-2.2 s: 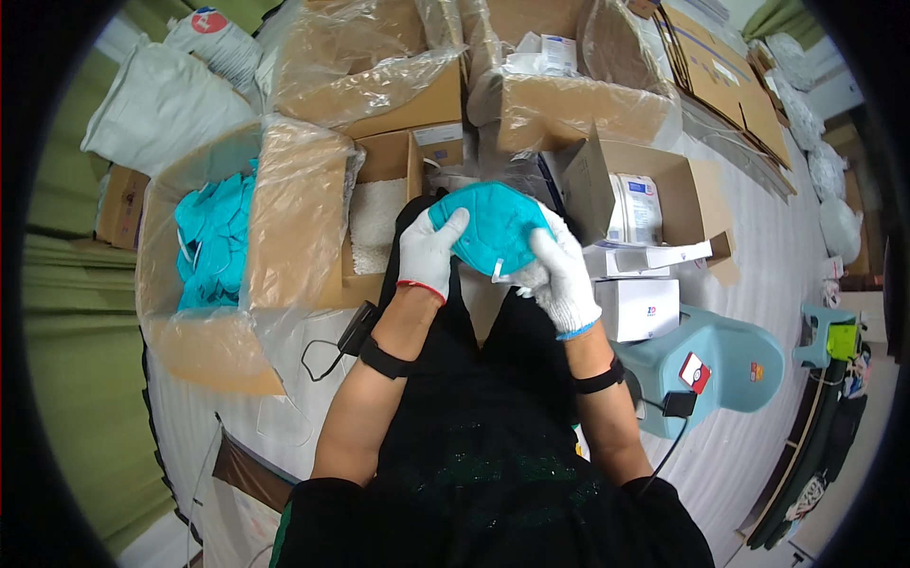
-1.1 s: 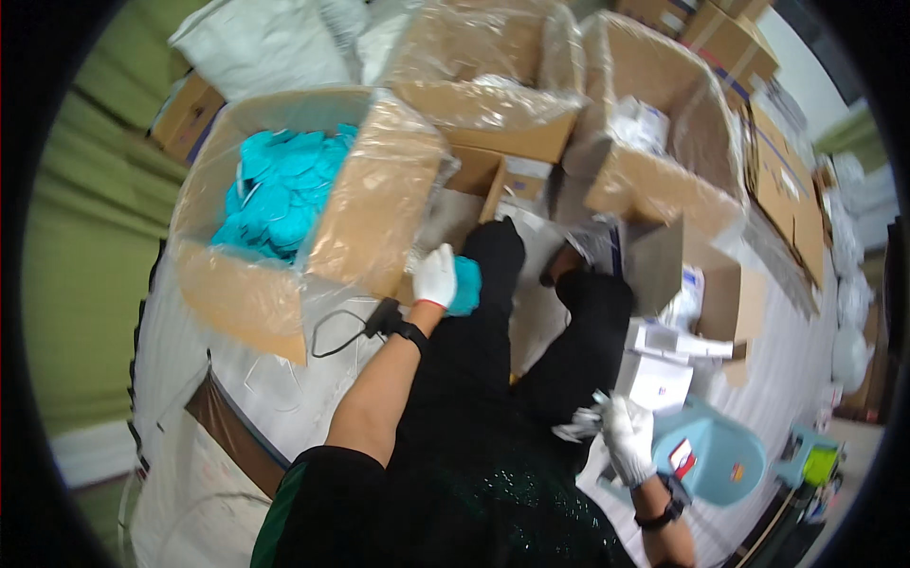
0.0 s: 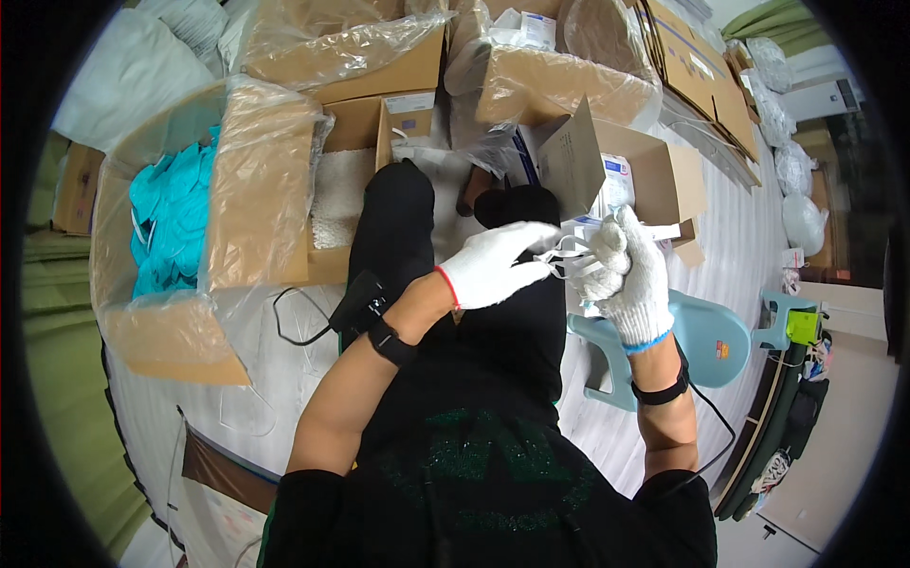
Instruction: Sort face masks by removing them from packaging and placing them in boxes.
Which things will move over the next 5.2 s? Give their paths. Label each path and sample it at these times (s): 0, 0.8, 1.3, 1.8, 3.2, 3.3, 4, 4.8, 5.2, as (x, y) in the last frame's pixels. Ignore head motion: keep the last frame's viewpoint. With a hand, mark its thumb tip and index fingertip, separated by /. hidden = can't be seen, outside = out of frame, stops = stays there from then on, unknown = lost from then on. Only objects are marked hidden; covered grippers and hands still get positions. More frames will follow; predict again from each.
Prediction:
bunch of white elastic straps: (573, 257) (587, 251) (582, 268) (559, 291) (534, 399) (567, 397) (580, 231) (560, 237) (553, 238)
left hand: (541, 263)/(548, 238) (571, 249)/(574, 262) (565, 297)/(562, 302) (526, 325)/(512, 345) (458, 456)/(435, 452) (408, 412)/(396, 406) (504, 227)/(511, 193) (506, 198)/(521, 195) (531, 258)/(531, 236)
right hand: (631, 209)/(623, 240) (639, 207)/(638, 231) (632, 207)/(627, 228) (615, 227)/(609, 242) (554, 411)/(580, 409) (606, 374)/(610, 382) (639, 161)/(636, 180) (601, 196)/(601, 213) (588, 202)/(584, 208)

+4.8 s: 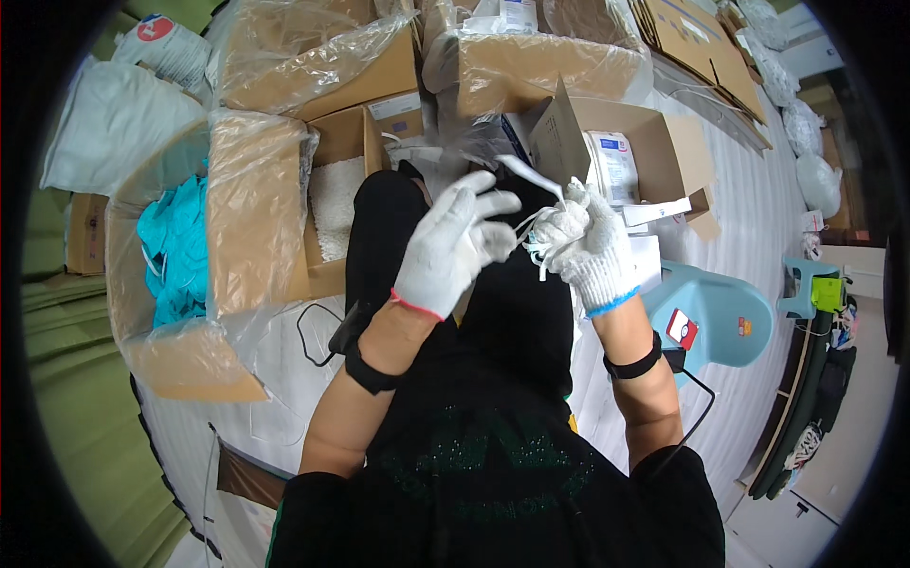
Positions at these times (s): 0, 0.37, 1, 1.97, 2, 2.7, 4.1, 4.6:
bunch of white elastic straps: (547, 230) (540, 231) (535, 241) (539, 245) (540, 247) (467, 272) (478, 272) (495, 258)
left hand: (475, 200)/(495, 193) (518, 256)/(517, 232) (521, 276)/(520, 276) (518, 277)/(519, 287) (512, 276)/(511, 289) (450, 276)/(439, 280) (476, 286)/(462, 287) (467, 269)/(466, 268)
right hand: (588, 181)/(588, 200) (576, 188)/(570, 196) (578, 185)/(587, 210) (597, 188)/(595, 209) (602, 188)/(598, 206) (482, 282)/(476, 294) (483, 278)/(486, 273) (490, 266)/(494, 263)

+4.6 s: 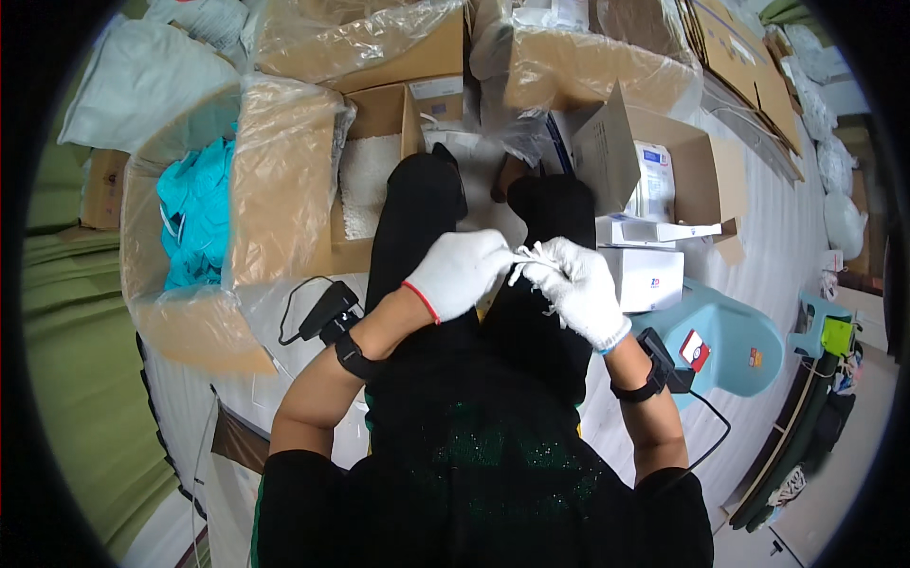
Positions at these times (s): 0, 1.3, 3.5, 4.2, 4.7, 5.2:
bunch of white elastic straps: (532, 261) (509, 365) outside hidden hidden hidden
left hand: (502, 269)/(502, 267) (524, 398)/(512, 399) (405, 53)/(357, 22) (446, 168)/(436, 162) (440, 164)/(434, 166) (437, 155)/(432, 162)
right hand: (526, 269)/(530, 266) (568, 322)/(550, 325) (575, 272)/(566, 269) (802, 240)/(816, 223) (634, 161)/(652, 154) (636, 156)/(659, 156)

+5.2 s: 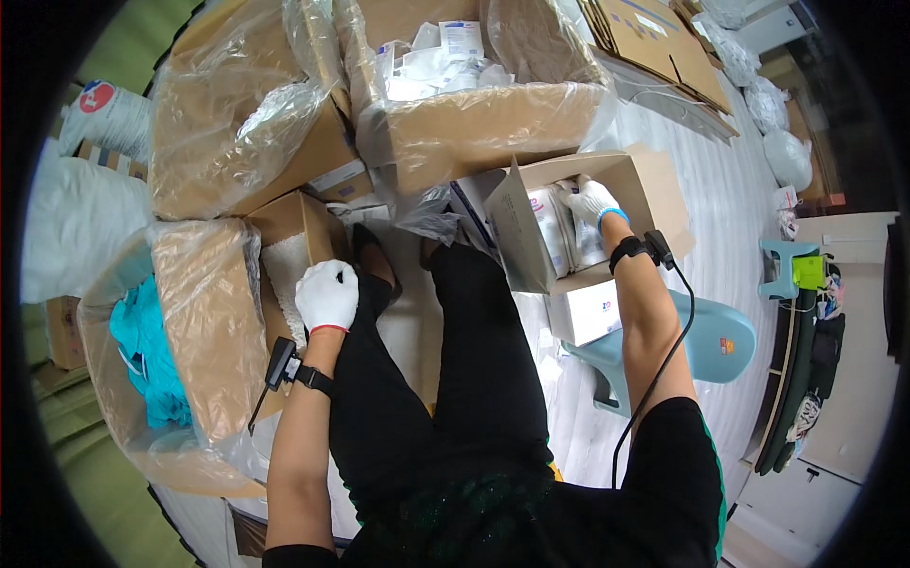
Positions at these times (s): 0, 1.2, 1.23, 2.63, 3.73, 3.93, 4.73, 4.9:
white printed mask packet: (587, 227) (649, 230) (667, 255) (449, 423) (464, 415) stops
left hand: (345, 267)/(342, 273) (349, 263)/(346, 269) (351, 263)/(348, 268) (455, 391)/(448, 364) (476, 378)/(461, 372) (484, 392)/(474, 388) (489, 374)/(465, 365) (489, 381)/(473, 370)
right hand: (554, 192)/(580, 180) (684, 190)/(675, 184) (682, 193)/(675, 190) (476, 355)/(474, 355) (483, 366)/(490, 365) (487, 366)/(501, 370) stops

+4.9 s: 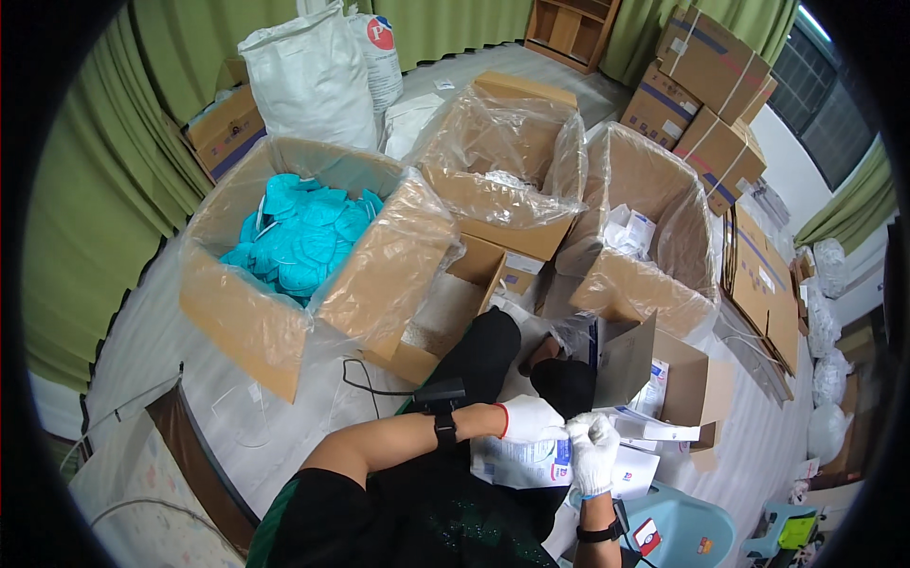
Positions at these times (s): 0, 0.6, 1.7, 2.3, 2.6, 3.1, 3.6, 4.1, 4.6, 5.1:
white printed mask packet: (523, 459) (570, 416) (546, 412) (517, 405) (641, 306) (642, 240) stops
teal face masks: hidden (571, 427) (546, 379) (499, 341) (409, 295) (459, 309) (473, 325) (546, 332) (531, 319) (510, 330)
bunch of white elastic straps: hidden hidden (550, 352) (468, 331) (429, 321) (473, 335) (474, 351) (529, 393) (511, 408) (482, 420)
left hand: (562, 437)/(549, 430) (562, 427)/(554, 425) (508, 338)/(506, 322) (480, 322)/(484, 315) (361, 264)/(385, 259) (418, 275)/(442, 279) (458, 300)/(463, 307) (529, 308)/(533, 307) (514, 293)/(510, 303) (510, 294)/(500, 306)
right hand: (575, 423)/(578, 430) (591, 377)/(589, 384) (555, 415)/(560, 401) (559, 419)/(555, 403) (670, 319)/(672, 308) (576, 299)/(574, 299) (592, 346)/(595, 345) (557, 357)/(557, 329) (518, 359)/(511, 362) (497, 359)/(489, 385)

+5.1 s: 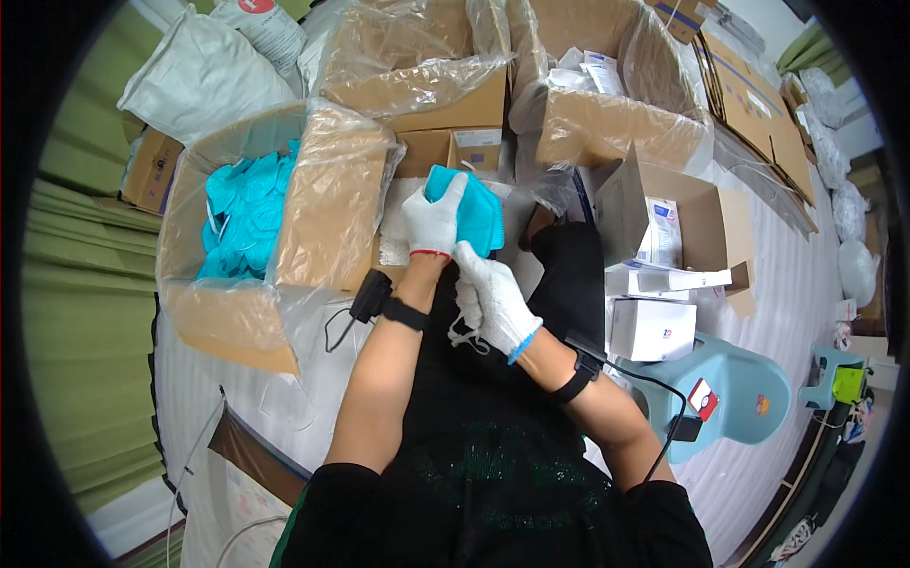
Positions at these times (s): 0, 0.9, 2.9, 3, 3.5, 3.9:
teal face masks: (468, 213) (499, 228) hidden hidden hidden hidden
bunch of white elastic straps: (468, 324) (494, 296) (617, 300) (618, 299) (614, 286) (615, 297)
left hand: (455, 174)/(454, 191) (457, 232)/(488, 235) (335, 207)/(332, 193) (386, 217)/(387, 198) (577, 288)/(586, 284) (582, 300)/(599, 268)
right hand: (461, 251)/(463, 283) (520, 244)/(519, 242) (679, 238)/(670, 281) (680, 230)/(672, 273) (681, 224)/(670, 257) (666, 234)/(658, 264)

